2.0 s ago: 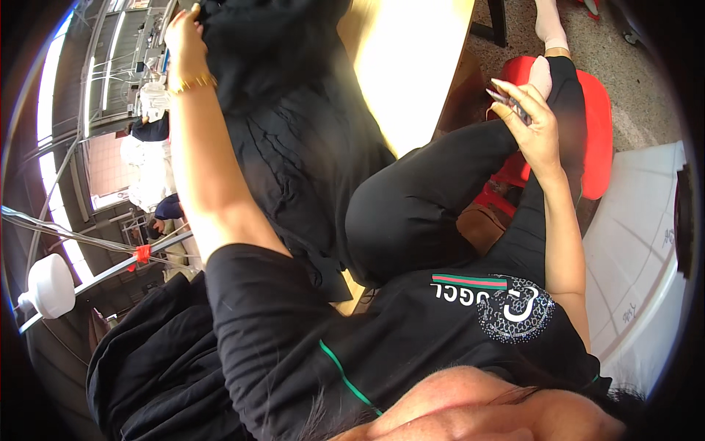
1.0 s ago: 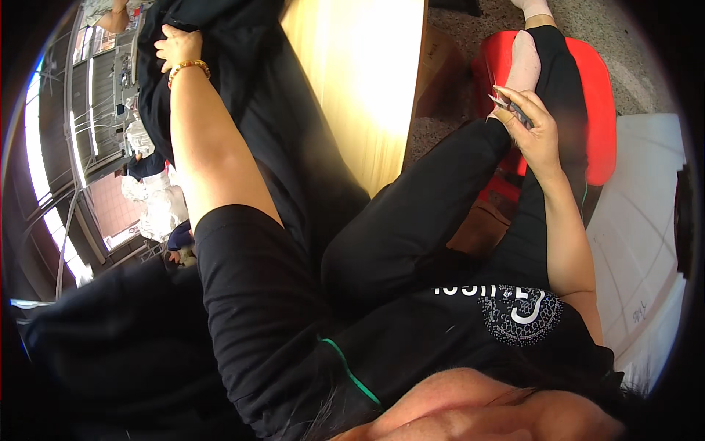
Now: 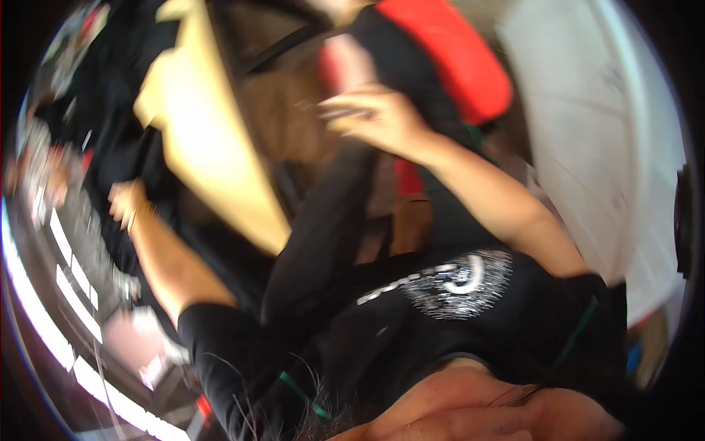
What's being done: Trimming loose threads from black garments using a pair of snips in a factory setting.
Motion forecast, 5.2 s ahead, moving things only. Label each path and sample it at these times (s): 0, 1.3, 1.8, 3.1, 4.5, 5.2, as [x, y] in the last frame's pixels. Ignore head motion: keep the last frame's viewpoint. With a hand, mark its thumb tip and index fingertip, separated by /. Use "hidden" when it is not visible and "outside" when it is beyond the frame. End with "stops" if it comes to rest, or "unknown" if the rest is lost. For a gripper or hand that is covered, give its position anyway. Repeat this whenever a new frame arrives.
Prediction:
metal thread snips: [346, 111] [354, 81] [351, 104] [388, 129] [379, 131] [396, 132]
left hand: [123, 188]/[119, 197] [158, 344]/[140, 334] [197, 303]/[188, 301] [250, 429]/[250, 418] outside outside
right hand: [341, 127]/[328, 107] [341, 90]/[331, 75] [337, 113]/[328, 99] [375, 123]/[356, 113] [366, 127]/[345, 120] [393, 123]/[369, 114]

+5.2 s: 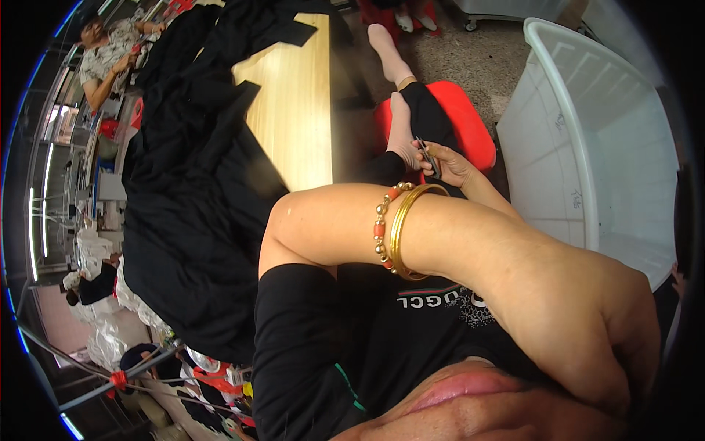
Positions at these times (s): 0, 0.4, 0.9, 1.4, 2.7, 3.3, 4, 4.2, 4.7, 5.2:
metal thread snips: [428, 158] [432, 160] [433, 155] hidden hidden [374, 139] [307, 205] [304, 204] [334, 173] [289, 205]
black garment: [198, 220] [198, 220] [198, 220] [198, 220] [256, 279] [297, 244] [286, 256] [286, 256] [279, 250] [271, 261]
left hand: [583, 313]/[554, 339] [469, 104]/[475, 144] [394, 99]/[412, 136] [389, 270]/[398, 241] [179, 222]/[167, 202] [284, 212]/[288, 200] [275, 217]/[286, 206] [276, 215]/[288, 206] [265, 229]/[264, 218] [251, 227]/[256, 215]
right hand: [429, 147]/[413, 144] [431, 147]/[415, 143] [434, 141]/[417, 137] [433, 130]/[418, 129] [357, 160]/[351, 169] [368, 154]/[360, 145] [310, 213]/[286, 193] [309, 211]/[288, 195] [310, 196]/[315, 183] [288, 215]/[265, 199]

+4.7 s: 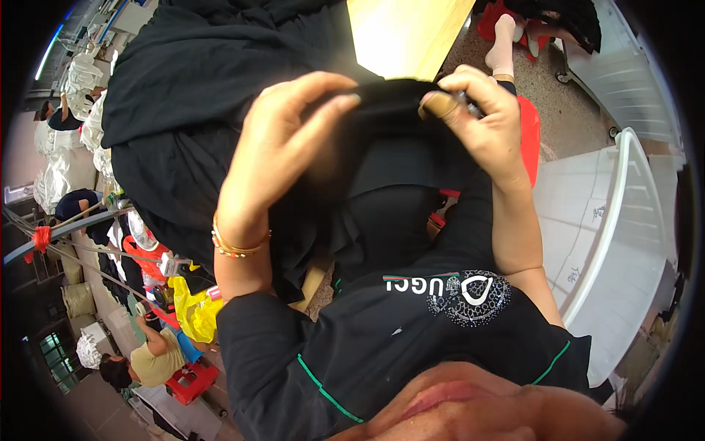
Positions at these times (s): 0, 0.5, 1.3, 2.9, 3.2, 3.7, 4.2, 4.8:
metal thread snips: [467, 103] [399, 95] [387, 91] [493, 112] [486, 113] [481, 111] [451, 121] [391, 150]
black garment: hidden hidden hidden hidden hidden [257, 191] [242, 202] [225, 194]
left hand: [349, 102]/[349, 90] [332, 89]/[340, 81] [333, 88]/[341, 81] unknown
right hand: [422, 104]/[435, 95] [384, 105]/[376, 69] [362, 97]/[359, 72] [478, 110]/[481, 94] [479, 118]/[481, 104] [476, 116]/[475, 100] [443, 138]/[439, 107] [360, 180]/[354, 137]

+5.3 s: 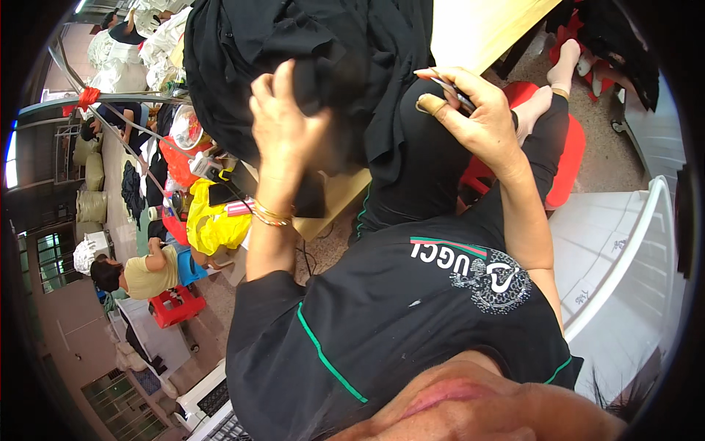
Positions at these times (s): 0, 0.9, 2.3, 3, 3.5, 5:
metal thread snips: [454, 93] [545, 92] [388, 198] [517, 159] [583, 141] [533, 83]
black garment: [319, 94] [407, 90] [386, 99] [433, 95] [500, 98] [424, 125]
left hand: [316, 107]/[290, 64] [362, 226]/[385, 184] [277, 70]/[280, 62] [567, 121]/[563, 138] outside [442, 34]/[448, 37]
right hand: [425, 103]/[427, 78] [520, 90]/[519, 70] [397, 191]/[381, 178] [415, 108]/[427, 51] [561, 131]/[572, 114] [501, 77]/[512, 67]

